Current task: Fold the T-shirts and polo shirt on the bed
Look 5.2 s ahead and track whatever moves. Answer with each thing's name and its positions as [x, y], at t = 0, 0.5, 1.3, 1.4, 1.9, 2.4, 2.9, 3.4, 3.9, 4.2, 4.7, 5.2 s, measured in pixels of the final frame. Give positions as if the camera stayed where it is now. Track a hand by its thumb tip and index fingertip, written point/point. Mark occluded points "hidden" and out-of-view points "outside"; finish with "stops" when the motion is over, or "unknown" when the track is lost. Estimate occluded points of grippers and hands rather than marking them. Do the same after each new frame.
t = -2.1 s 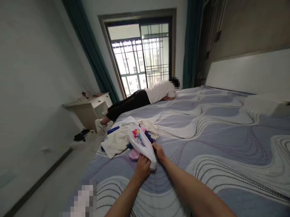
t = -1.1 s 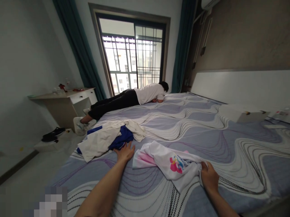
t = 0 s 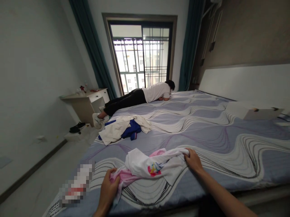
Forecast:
white and pink printed T-shirt: [150, 167] [150, 171] [155, 175] [155, 174] [155, 176] [164, 184] [153, 185] [154, 185] [158, 181] [162, 167] [162, 180] [161, 181]
cream and blue clothes pile: [123, 128] [123, 128] [123, 128] [123, 128] [123, 128] [123, 128] [123, 128] [123, 128] [123, 128] [123, 130] [111, 131] [112, 131]
left hand: [119, 175]/[117, 171] [154, 177]/[157, 174] [117, 176]/[120, 176] [112, 177]/[114, 178] [137, 185]/[138, 181] [149, 170]/[144, 169] [111, 175]/[110, 180] [145, 173]/[144, 172] [147, 143]/[151, 140] [149, 131]/[153, 130] [127, 139]/[129, 135] [146, 161]/[147, 159]
right hand: [186, 154]/[185, 149] [171, 168]/[174, 152] [184, 158]/[186, 149] [188, 156]/[192, 150] [172, 167]/[174, 160] [172, 161]/[180, 155] [189, 155]/[189, 156] [171, 157]/[178, 150] [167, 158]/[161, 151] [166, 156]/[160, 150] [166, 152]/[161, 146] [164, 155]/[159, 146]

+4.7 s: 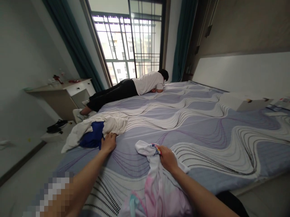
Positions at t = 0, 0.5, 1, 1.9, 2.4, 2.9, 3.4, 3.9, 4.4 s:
white and pink printed T-shirt: [158, 187] [157, 192] [155, 191] [154, 191] [156, 185] [153, 164] [151, 154] [151, 151] [152, 167]
left hand: [115, 140]/[118, 135] [139, 169]/[140, 165] [115, 164]/[115, 154] [110, 164]/[110, 165] [127, 147]/[127, 147] [127, 129]/[126, 129] [128, 122]/[126, 122] [128, 123]/[126, 121] [133, 197]/[124, 187]
right hand: [161, 153]/[156, 146] [160, 159]/[154, 148] [182, 148]/[179, 150] [191, 149]/[188, 148] [177, 147]/[178, 146] [169, 127]/[171, 127] [162, 115]/[163, 114] [160, 137]/[162, 130] [164, 149]/[165, 141]

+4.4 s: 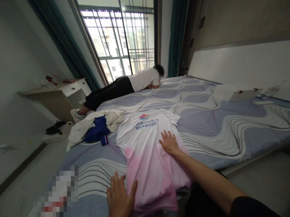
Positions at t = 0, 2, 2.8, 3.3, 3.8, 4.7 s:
white and pink printed T-shirt: [150, 158] [155, 161] [155, 166] [151, 163] stops
left hand: [133, 184]/[125, 177] [116, 215]/outside [103, 191]/[108, 190] unknown
right hand: [160, 141]/[161, 134] [213, 175]/[212, 179] [192, 166]/[191, 157] [155, 149]/[156, 139] [155, 148]/[156, 138] unknown

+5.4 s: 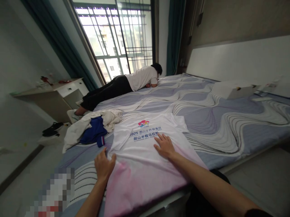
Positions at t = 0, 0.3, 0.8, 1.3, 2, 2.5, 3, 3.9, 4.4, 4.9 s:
white and pink printed T-shirt: [147, 160] [150, 157] [153, 156] [150, 158] [147, 162] [147, 162] [148, 162] [151, 165] [151, 172] [149, 165]
left hand: [113, 153]/[106, 148] [116, 150]/[111, 144] [115, 153]/[112, 146] [115, 152]/[112, 146] [111, 151]/[108, 144] [121, 148]/[123, 138] [129, 140]/[130, 139] [114, 193]/[108, 202] [104, 211]/[103, 214] [112, 158]/[113, 150]
right hand: [156, 143]/[156, 136] [181, 121]/[187, 121] [184, 120]/[186, 120] [161, 134]/[162, 128] unknown

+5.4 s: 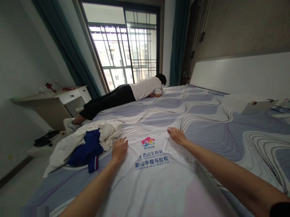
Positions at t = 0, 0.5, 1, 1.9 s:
white and pink printed T-shirt: [156, 181] [156, 177] [152, 163] [150, 160]
left hand: [127, 141]/[127, 138] [129, 132]/[128, 133] [130, 121]/[127, 122] [133, 135]/[132, 129]
right hand: [167, 132]/[168, 129] [166, 127]/[169, 127] [162, 118]/[165, 119] [153, 125]/[155, 120]

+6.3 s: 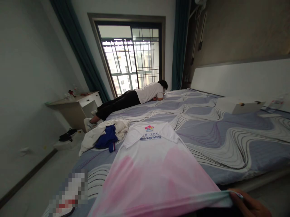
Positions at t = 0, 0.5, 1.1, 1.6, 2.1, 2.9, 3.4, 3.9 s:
white and pink printed T-shirt: hidden hidden [155, 170] [155, 163] [153, 158] [150, 156] [152, 153] [154, 173]

